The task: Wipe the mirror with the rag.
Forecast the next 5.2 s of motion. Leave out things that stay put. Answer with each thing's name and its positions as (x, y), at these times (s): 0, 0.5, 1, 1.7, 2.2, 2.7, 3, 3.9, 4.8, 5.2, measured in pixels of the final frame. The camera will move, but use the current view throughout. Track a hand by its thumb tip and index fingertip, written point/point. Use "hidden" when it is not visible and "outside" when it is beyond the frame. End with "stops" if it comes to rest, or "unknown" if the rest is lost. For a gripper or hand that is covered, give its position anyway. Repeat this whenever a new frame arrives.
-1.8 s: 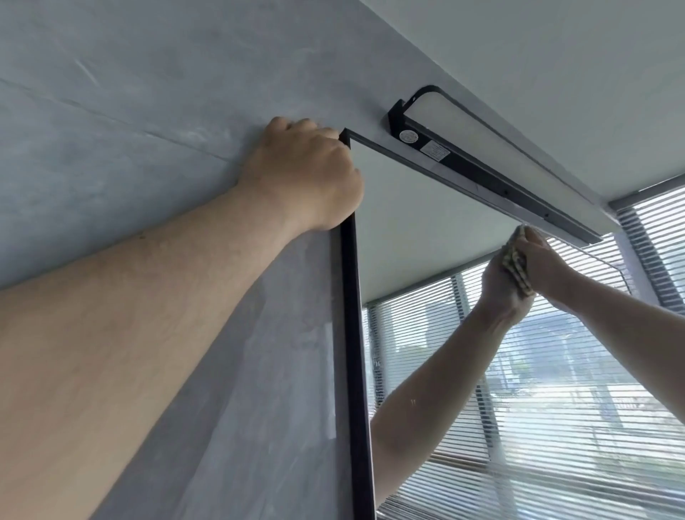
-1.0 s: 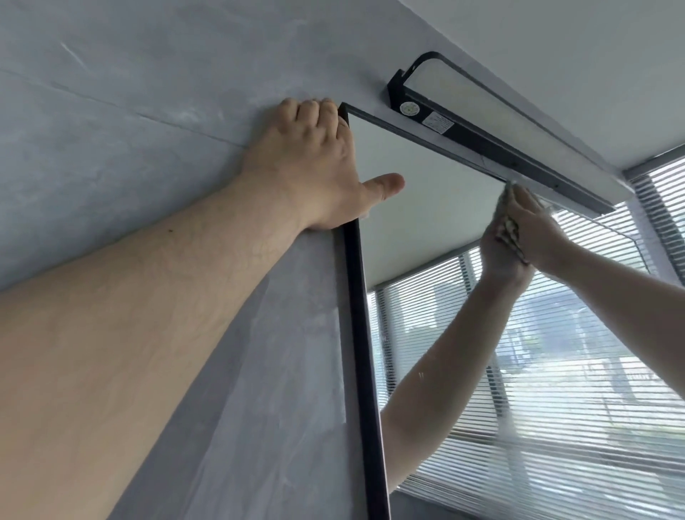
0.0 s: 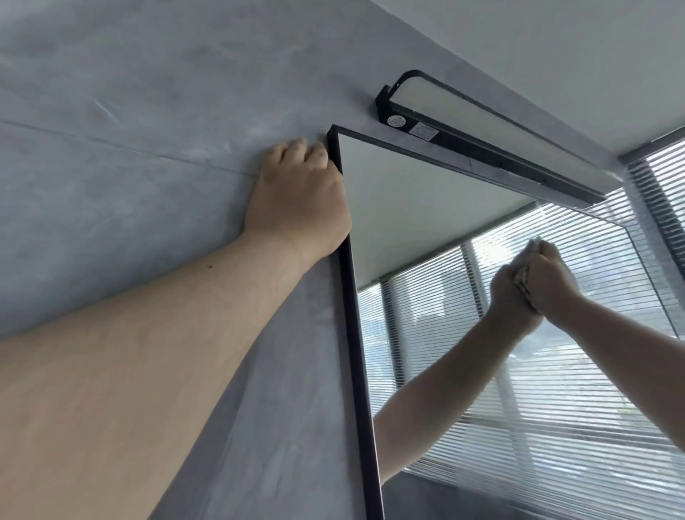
checkered rag: (524, 274) (410, 222) (439, 224) (466, 258) (429, 279) (393, 276) (421, 275) (388, 318) (384, 313) (405, 485)
left hand: (326, 193)/(318, 174) (361, 247)/(347, 138) (363, 247)/(340, 140) (362, 246)/(341, 139) (363, 247)/(340, 142) (364, 255)/(338, 145) (361, 257)/(337, 146) (361, 256)/(337, 147) (364, 275)/(334, 180) (360, 307)/(344, 211)
right hand: (529, 259)/(526, 262) (408, 210)/(410, 179) (443, 207)/(447, 181) (469, 238)/(473, 215) (438, 261)/(431, 230) (397, 269)/(398, 227) (426, 263)/(423, 233) (390, 309)/(391, 262) (359, 325)/(370, 272) outside/(393, 437)

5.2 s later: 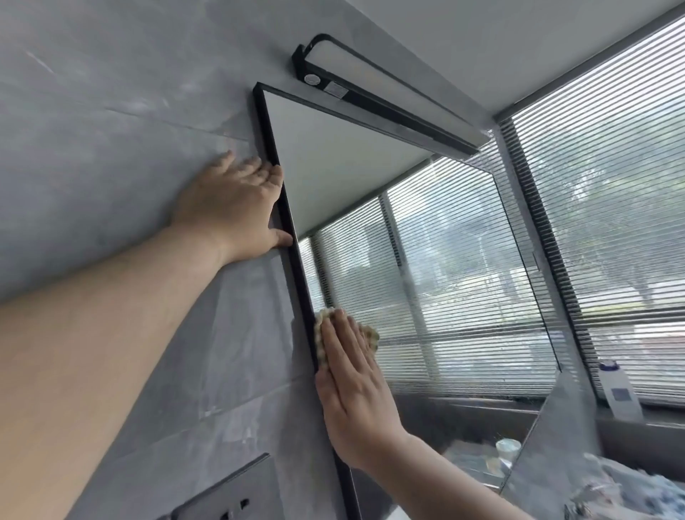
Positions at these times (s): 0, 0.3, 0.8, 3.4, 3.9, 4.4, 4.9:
checkered rag: (337, 341) (326, 277) (428, 308) (415, 255) (388, 252) (356, 249) (343, 348)
right hand: (323, 365)/(328, 316) (312, 286)/(316, 246) (433, 298)/(441, 285) (416, 240)/(419, 229) unknown

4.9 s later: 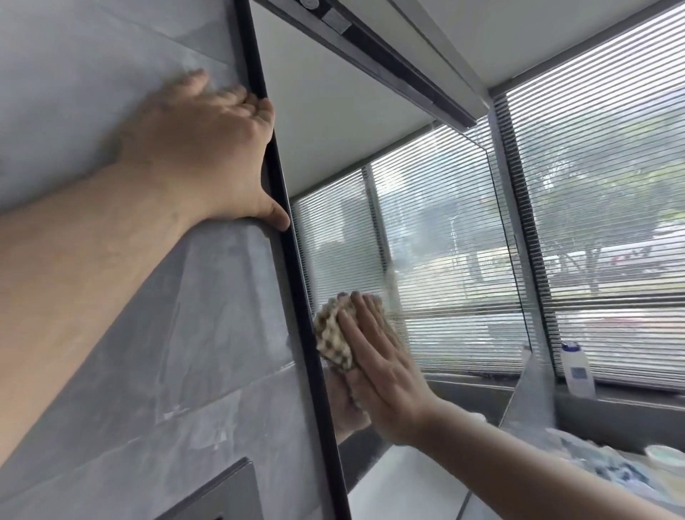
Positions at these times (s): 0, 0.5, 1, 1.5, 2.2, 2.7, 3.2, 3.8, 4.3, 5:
checkered rag: (337, 331) (320, 311) (339, 367) (306, 217) (321, 257) (282, 78) (275, 35) (319, 189) (321, 82) (328, 321)
left hand: (302, 228)/(264, 96) (297, 227)/(264, 97) (297, 227)/(264, 96) (300, 221)/(258, 107) (296, 220)/(262, 107) (298, 218)/(265, 102) (298, 217)/(256, 113) (298, 221)/(258, 113) (295, 222)/(249, 118) (294, 226)/(251, 118)
right hand: (353, 353)/(350, 300) (318, 319)/(333, 258) (348, 389)/(340, 337) (315, 238)/(310, 185) (321, 294)/(317, 230) (281, 96)/(270, 34) (271, 49)/outside (329, 222)/(318, 162) (315, 98)/(314, 43) (334, 364)/(319, 295)

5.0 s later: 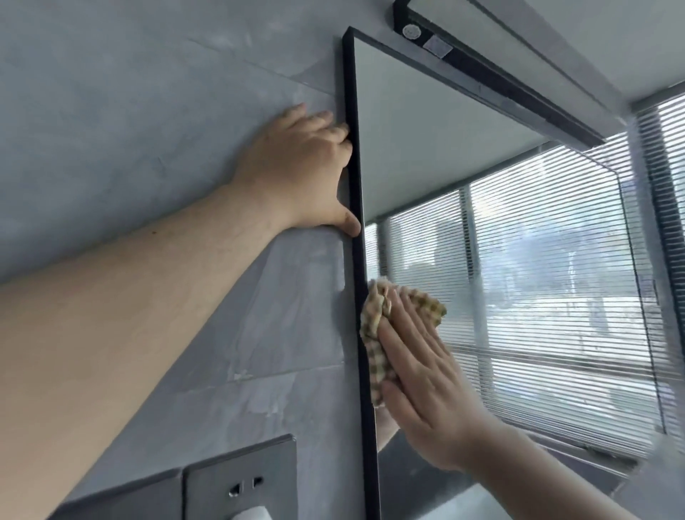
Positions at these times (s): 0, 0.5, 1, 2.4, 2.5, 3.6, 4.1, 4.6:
checkered rag: (385, 330) (388, 230) outside (416, 509) (408, 460) (430, 364) outside (430, 398)
left hand: (365, 235)/(342, 139) (365, 275)/(343, 168) (369, 293)/(344, 181) (384, 436)/(359, 300) stops
right hand: (385, 373)/(379, 303) (383, 264)/(386, 208) outside outside/(428, 486) (366, 487)/(420, 431) (409, 375)/(448, 339) outside (430, 404)/(447, 361)

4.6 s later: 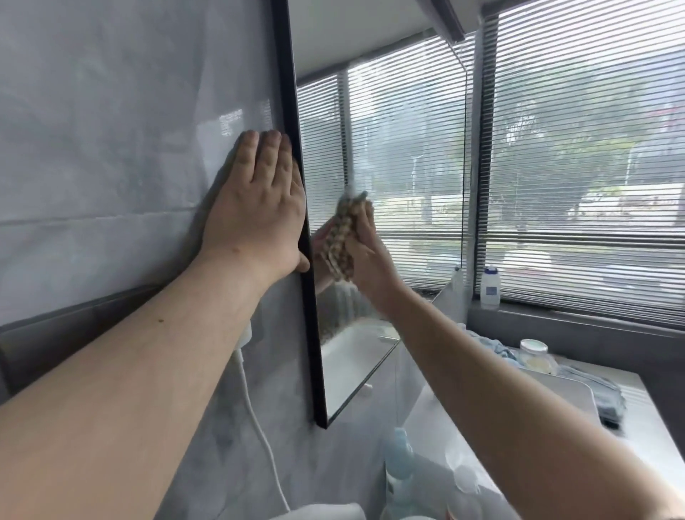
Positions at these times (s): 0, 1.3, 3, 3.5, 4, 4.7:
checkered rag: (344, 236) (329, 179) (395, 279) (392, 277) (375, 127) (339, 320)
right hand: (346, 237)/(355, 208) (330, 180)/(344, 154) (395, 269)/(398, 270) (398, 267)/(398, 263) (380, 131)/(381, 128) (337, 337)/(338, 326)

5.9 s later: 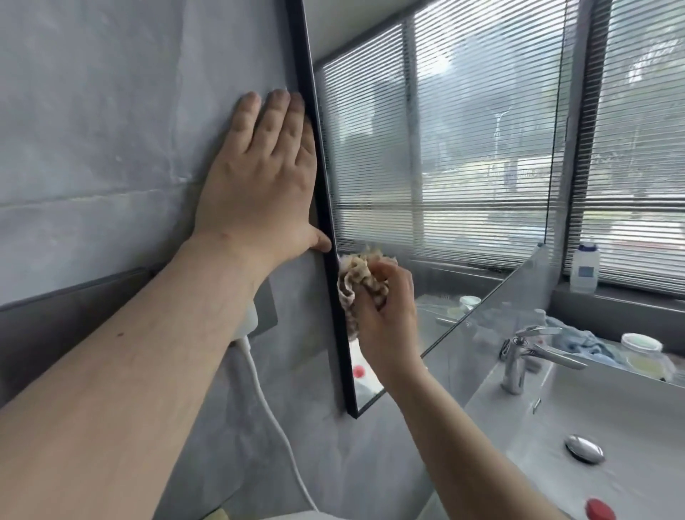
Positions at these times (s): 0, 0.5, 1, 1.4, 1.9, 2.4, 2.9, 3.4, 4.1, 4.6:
checkered rag: (362, 284) (370, 387) (418, 330) (370, 314) (354, 190) (369, 358) (350, 189) (365, 290) (350, 169) (369, 344)
right hand: (355, 288)/(362, 270) (366, 403)/(369, 381) (416, 323)/(419, 319) (373, 321)/(373, 306) (363, 199)/(366, 179) (368, 365)/(368, 349) (361, 194)/(364, 173) (368, 298)/(372, 276) (362, 176)/(366, 157) (373, 350)/(374, 335)

